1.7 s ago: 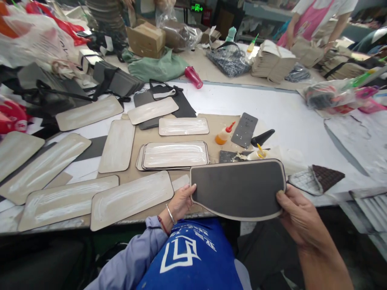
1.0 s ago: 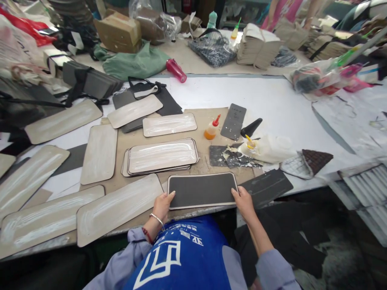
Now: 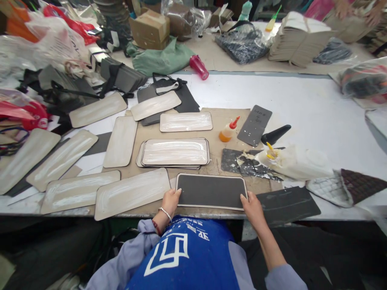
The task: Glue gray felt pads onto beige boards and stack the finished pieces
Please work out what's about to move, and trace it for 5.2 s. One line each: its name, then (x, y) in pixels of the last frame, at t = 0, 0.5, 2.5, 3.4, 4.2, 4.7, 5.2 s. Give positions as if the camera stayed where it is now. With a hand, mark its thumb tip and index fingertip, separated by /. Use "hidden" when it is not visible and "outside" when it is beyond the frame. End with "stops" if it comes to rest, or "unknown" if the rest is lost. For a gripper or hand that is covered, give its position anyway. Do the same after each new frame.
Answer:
beige board with gray felt pad attached: (212, 192) (217, 192) (202, 189) stops
glue-coated beige board with black back: (132, 193) (135, 192) (166, 185) (239, 208) (222, 194) (207, 186) (209, 187)
left hand: (183, 188)/(183, 196) (154, 194)/(157, 196) (115, 198)/(113, 188) (189, 205)/(192, 204) (181, 214)/(186, 211) (187, 208)/(190, 207) (195, 209)/(195, 211)
right hand: (242, 195)/(241, 195) (241, 195)/(245, 192) (214, 185)/(210, 186) unknown

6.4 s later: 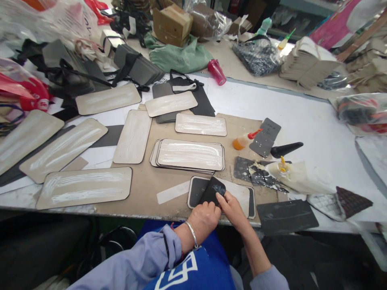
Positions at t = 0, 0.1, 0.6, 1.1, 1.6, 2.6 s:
left hand: (215, 213)/(214, 215) (216, 213)/(216, 213) (226, 189)/(229, 177) (211, 173)/(216, 171) (220, 189)/(220, 176) (209, 191)/(214, 189)
right hand: (217, 194)/(216, 198) (217, 194)/(215, 196) (213, 197)/(206, 190) (219, 199)/(213, 190) (215, 201)/(209, 192) (214, 202)/(210, 192)

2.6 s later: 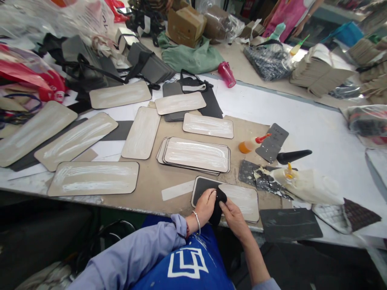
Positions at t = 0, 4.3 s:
gray felt pad: (290, 224) outside
left hand: (214, 191)/(218, 190) (264, 238)/(258, 202)
right hand: (219, 202)/(214, 193) outside

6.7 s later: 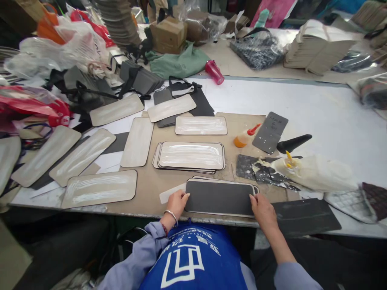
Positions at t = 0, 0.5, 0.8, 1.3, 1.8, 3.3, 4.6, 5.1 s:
gray felt pad: (220, 198) (225, 200) (222, 200) (218, 201) (221, 199) (224, 200) (229, 187) (229, 187)

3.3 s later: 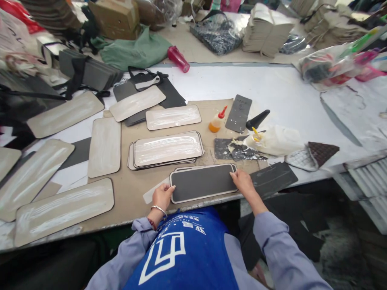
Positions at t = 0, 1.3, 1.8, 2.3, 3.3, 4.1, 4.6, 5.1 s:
glue-coated beige board with black back: (203, 183) (203, 183) (203, 183) (203, 183) (205, 182) (209, 184) (211, 191) (207, 184)
gray felt pad: (203, 182) (205, 168) (205, 168) (205, 168) (204, 182) (217, 182) (211, 189) (208, 183)
right hand: (232, 173)/(234, 177) (216, 171)/(218, 160) unknown

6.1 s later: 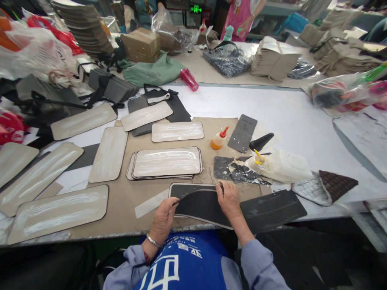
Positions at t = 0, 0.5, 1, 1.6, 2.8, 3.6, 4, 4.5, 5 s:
glue-coated beige board with black back: (201, 205) (203, 203) (205, 211) (207, 215) (208, 205) (200, 211) (204, 212) (198, 205) (191, 205)
gray felt pad: (204, 206) (217, 210) (226, 207) (230, 207) (207, 204) (207, 206) (207, 203) (203, 204) (191, 205)
left hand: (175, 206)/(178, 201) (175, 221)/(186, 216) (183, 225)/(192, 218) (178, 225)/(187, 218) (172, 199)/(172, 198) (179, 239)/(182, 236) (193, 226)/(193, 201) (171, 211)/(177, 195) (160, 200)/(158, 195)
right hand: (218, 186)/(219, 183) (229, 183)/(223, 190) (234, 186)/(227, 188) (246, 201)/(245, 196) (234, 195)/(237, 196) (207, 199)/(207, 197) (190, 211)/(192, 218) (191, 196)/(186, 206) (223, 199)/(225, 198)

